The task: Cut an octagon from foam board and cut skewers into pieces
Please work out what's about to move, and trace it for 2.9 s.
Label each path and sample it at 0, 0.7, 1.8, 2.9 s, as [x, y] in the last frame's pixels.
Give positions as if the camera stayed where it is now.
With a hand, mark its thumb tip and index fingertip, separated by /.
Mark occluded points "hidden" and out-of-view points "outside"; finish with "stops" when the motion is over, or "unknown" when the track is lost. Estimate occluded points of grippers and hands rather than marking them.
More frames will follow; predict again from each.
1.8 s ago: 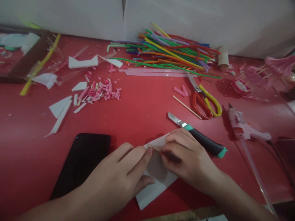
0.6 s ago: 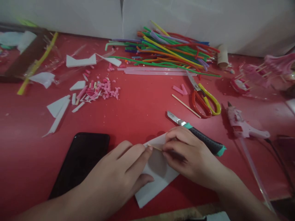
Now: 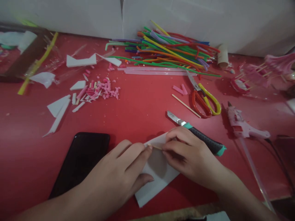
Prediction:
left hand: [152, 169]/[152, 152] [144, 165]/[151, 149] [137, 167]/[150, 149] [139, 169]/[151, 149]

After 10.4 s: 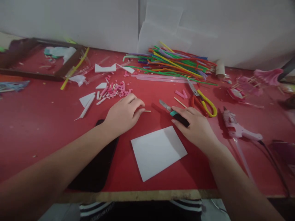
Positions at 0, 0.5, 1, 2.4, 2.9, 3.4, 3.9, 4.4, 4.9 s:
white foam board: [159, 150] [159, 150] [159, 150] [157, 142] [154, 140] stops
short wooden skewer piece: [146, 111] [145, 111] [144, 114] [139, 109] stops
long wooden skewer piece: [184, 106] [184, 106] [184, 106] [180, 105] [161, 137] stops
left hand: [142, 109]/[142, 107] [135, 106]/[142, 105] [146, 114]/[146, 114] [160, 172]/[155, 140] [168, 170]/[162, 150] [151, 159]/[159, 150] stops
right hand: [175, 120]/[172, 108] [175, 119]/[173, 109] [175, 119]/[173, 109] [190, 111]/[189, 114] [173, 138]/[170, 144] [170, 142]/[162, 140] [169, 141]/[164, 142] stops

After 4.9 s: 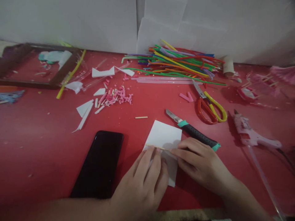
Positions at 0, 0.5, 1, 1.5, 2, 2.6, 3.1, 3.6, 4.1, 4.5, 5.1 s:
right hand: [178, 155]/[171, 154] [178, 155]/[171, 155] [195, 144]/[189, 138] [189, 158]/[180, 156] [189, 160]/[181, 158] stops

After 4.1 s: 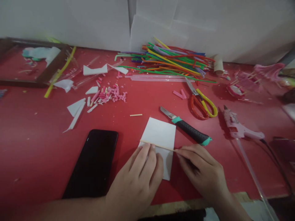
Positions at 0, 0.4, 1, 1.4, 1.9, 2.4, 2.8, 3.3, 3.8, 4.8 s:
black and teal utility knife: [185, 126] [185, 126] [185, 126] [185, 126] [185, 126] [185, 126] [192, 123] [190, 142] [189, 145] [177, 150]
right hand: [182, 155]/[176, 154] [183, 154]/[176, 153] [183, 154]/[176, 153] [182, 154]/[176, 153] [183, 154]/[176, 153] [191, 140]/[186, 130] [194, 131]/[186, 118] [183, 150]/[187, 150] [182, 151]/[186, 152] [182, 154]/[165, 142]

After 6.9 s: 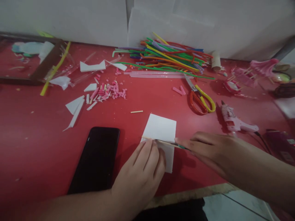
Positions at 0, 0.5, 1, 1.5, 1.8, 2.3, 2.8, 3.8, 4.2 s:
white foam board: [157, 142] [157, 142] [157, 142] [157, 142] [157, 142] [157, 142] [163, 150] [161, 154] [161, 155]
short wooden skewer piece: [137, 112] [137, 112] [137, 112] [137, 112] [137, 112] [137, 112] [137, 112] [156, 130] [157, 134]
long wooden skewer piece: [162, 142] [162, 143] [163, 143] [166, 172] [156, 146] [131, 103] stops
black and teal utility knife: hidden [202, 154] [233, 138] [185, 112] [187, 112] [192, 115] stops
left hand: [156, 164]/[162, 152] [156, 163]/[162, 150] [156, 162]/[162, 151] [156, 160]/[156, 161] [145, 134]/[146, 140] [127, 103]/[132, 102] [137, 116]/[135, 111] [149, 131]/[147, 135] [155, 141]/[151, 133]

